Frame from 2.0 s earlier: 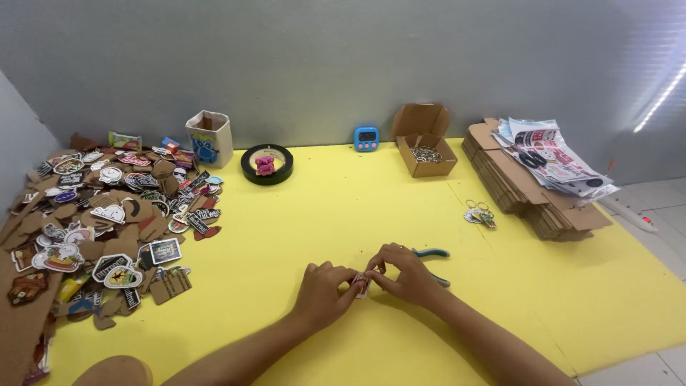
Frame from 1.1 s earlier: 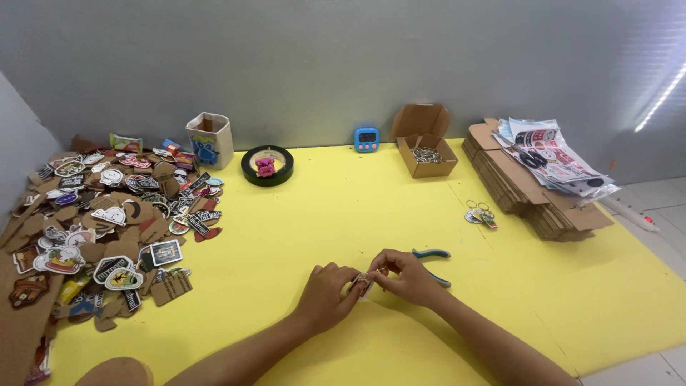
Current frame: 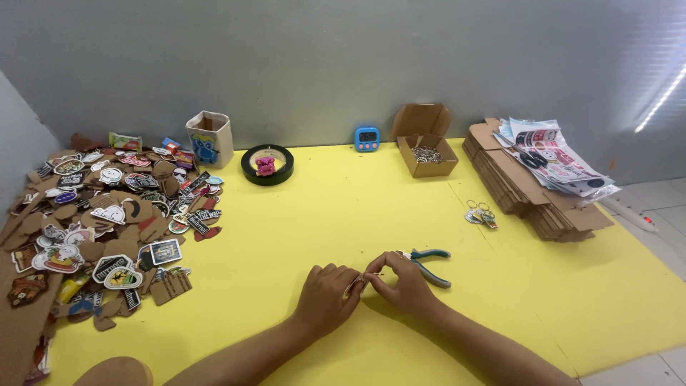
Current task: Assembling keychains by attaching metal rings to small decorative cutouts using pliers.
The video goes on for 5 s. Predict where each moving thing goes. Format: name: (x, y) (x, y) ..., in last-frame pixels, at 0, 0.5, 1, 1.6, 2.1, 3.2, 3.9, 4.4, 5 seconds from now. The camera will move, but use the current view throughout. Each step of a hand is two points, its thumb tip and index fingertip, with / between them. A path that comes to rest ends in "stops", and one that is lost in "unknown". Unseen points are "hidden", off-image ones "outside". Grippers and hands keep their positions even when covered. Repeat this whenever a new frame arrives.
metal key ring with chain: (368, 277) (374, 278) (372, 282) (368, 288) (370, 293) (366, 291) (367, 299) (367, 290) (368, 290)
left hand: (361, 283)/(353, 290) (361, 282)/(354, 288) (360, 280)/(353, 287) (361, 285)/(358, 288) (362, 286)/(360, 289) (368, 285)/(367, 288) (366, 284)/(367, 293) (365, 286)/(367, 287) (364, 283)/(362, 287)

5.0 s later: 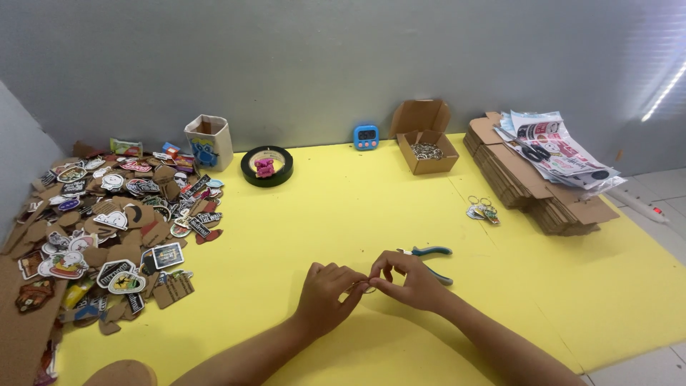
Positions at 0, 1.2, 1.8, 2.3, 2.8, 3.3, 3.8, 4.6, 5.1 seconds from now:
metal key ring with chain: (369, 288) (371, 306) (371, 306) (372, 301) (368, 303) (369, 297) (366, 288) stops
left hand: (364, 281)/(362, 286) (366, 293)/(368, 299) (367, 290)/(370, 298) (367, 290)/(369, 295) (369, 291)/(367, 298) (366, 287)/(367, 292) (362, 278)/(362, 283) stops
right hand: (372, 280)/(375, 281) (375, 289)/(377, 289) (381, 285)/(380, 285) (376, 284)/(377, 286) (374, 288)/(376, 288) (370, 289)/(371, 285) (368, 284)/(366, 281) (371, 282)/(374, 283) (407, 285)/(410, 235)

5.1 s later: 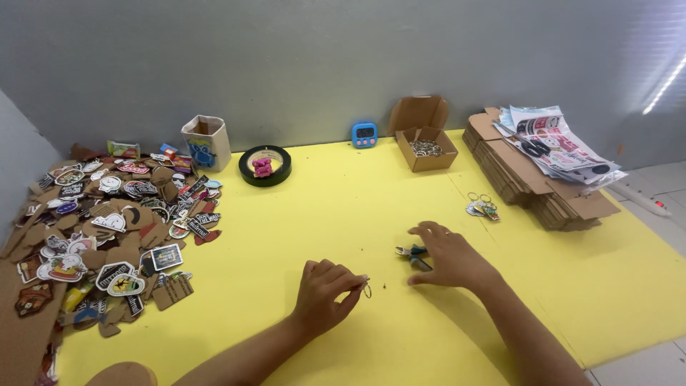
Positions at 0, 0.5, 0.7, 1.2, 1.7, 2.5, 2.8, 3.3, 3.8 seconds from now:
teal-handled pliers: (417, 256) (417, 256) (417, 256) (417, 256) (420, 257) (381, 273) stops
white and orange rectangular cutout: (360, 282) (360, 282) (359, 282) (356, 282) (346, 280) (347, 283) stops
right hand: (408, 284)/(411, 234) (381, 281)/(378, 278) (374, 282)/(371, 279) (374, 280)/(371, 272) (421, 272)/(425, 251) (376, 296)/(378, 264) (374, 293)/(379, 262) stops

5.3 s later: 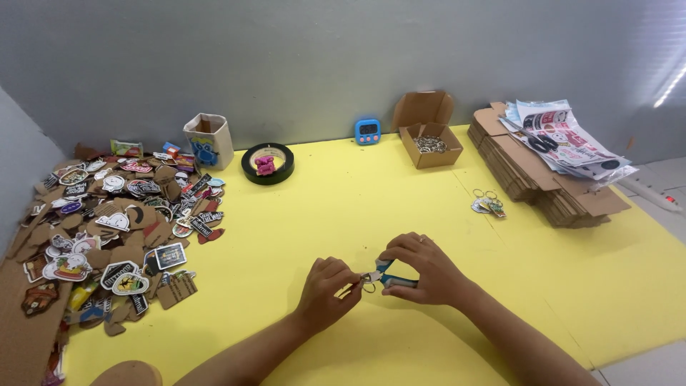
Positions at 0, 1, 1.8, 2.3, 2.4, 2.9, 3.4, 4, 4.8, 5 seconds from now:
white and orange rectangular cutout: (352, 286) (347, 286) (351, 287) (351, 287) (351, 287) (352, 287) (350, 287) (350, 280) (349, 268) (349, 268)
metal key ring with chain: (369, 286) (363, 285) (366, 287) (366, 286) (366, 286) (368, 286) (366, 285) (363, 278) stops
left hand: (360, 280)/(357, 285) (357, 279)/(354, 283) (359, 279)/(356, 284) (358, 278)/(358, 282) (358, 278)/(357, 283) (358, 279)/(355, 285) (357, 279)/(355, 285) (351, 271)/(352, 277) (349, 269)/(349, 272) (348, 269)/(351, 270)

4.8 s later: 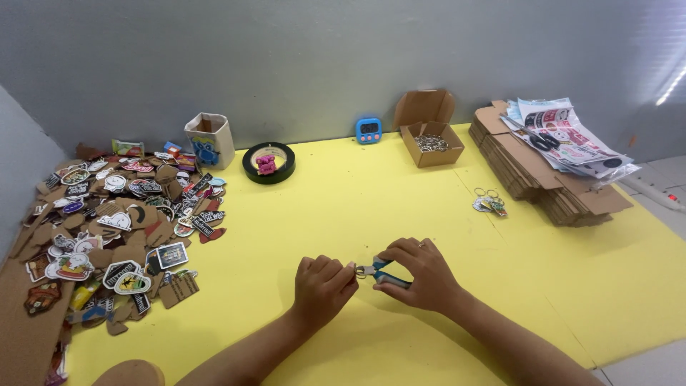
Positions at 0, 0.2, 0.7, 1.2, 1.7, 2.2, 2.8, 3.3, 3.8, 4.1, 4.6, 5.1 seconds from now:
teal-handled pliers: (383, 272) (383, 272) (381, 273) (380, 274) (380, 275) (390, 263) (410, 241) (419, 241) stops
white and orange rectangular cutout: (350, 268) (351, 268) (348, 268) (349, 269) (349, 269) (348, 280) (351, 270) (352, 274) (355, 277) (353, 273) (355, 274) (415, 223)
metal key ring with chain: (360, 274) (360, 275) (357, 273) (358, 273) (358, 274) (364, 279) (357, 273) (373, 268) (370, 257) (366, 249) (373, 252) (434, 200)
left hand: (350, 268)/(351, 271) (350, 269)/(352, 270) (350, 267)/(348, 271) (350, 266)/(349, 273) (350, 267)/(349, 273) (353, 272)/(355, 277) (352, 266)/(356, 269) (361, 271)/(358, 276) (365, 276)/(358, 281) (360, 268)/(351, 277) stops
right hand: (374, 285)/(380, 261) (373, 285)/(380, 262) (370, 287)/(379, 263) (370, 289)/(378, 263) (370, 289)/(381, 266) (382, 276)/(386, 249) (397, 257)/(400, 229) (375, 270)/(381, 272) (376, 271)/(364, 256) (377, 272)/(366, 244) (381, 264)/(374, 245) (429, 211)/(432, 194)

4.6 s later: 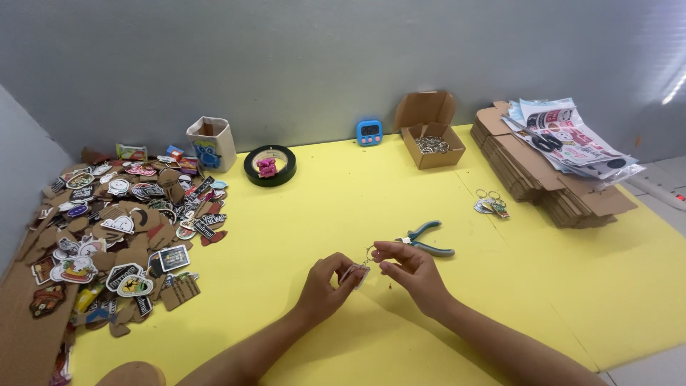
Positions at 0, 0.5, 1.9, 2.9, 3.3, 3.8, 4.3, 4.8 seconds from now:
white and orange rectangular cutout: (355, 274) (415, 224) (494, 203) stops
metal key ring with chain: (372, 253) (433, 201) (485, 191) stops
small dark cutout with white edge: hidden hidden hidden (275, 220) (361, 263) (360, 271) stops
left hand: (363, 271)/(352, 281) (360, 272)/(361, 263) (168, 245)/(174, 240) (268, 222)/(264, 218) (359, 282)/(358, 269) (358, 271)/(357, 264) stops
right hand: (381, 265)/(375, 246) (429, 212)/(433, 194) (438, 224)/(435, 219) (415, 237)/(414, 233) (367, 274)/(365, 254) (363, 274)/(364, 264) (363, 271)/(367, 272) (366, 269)/(373, 271)

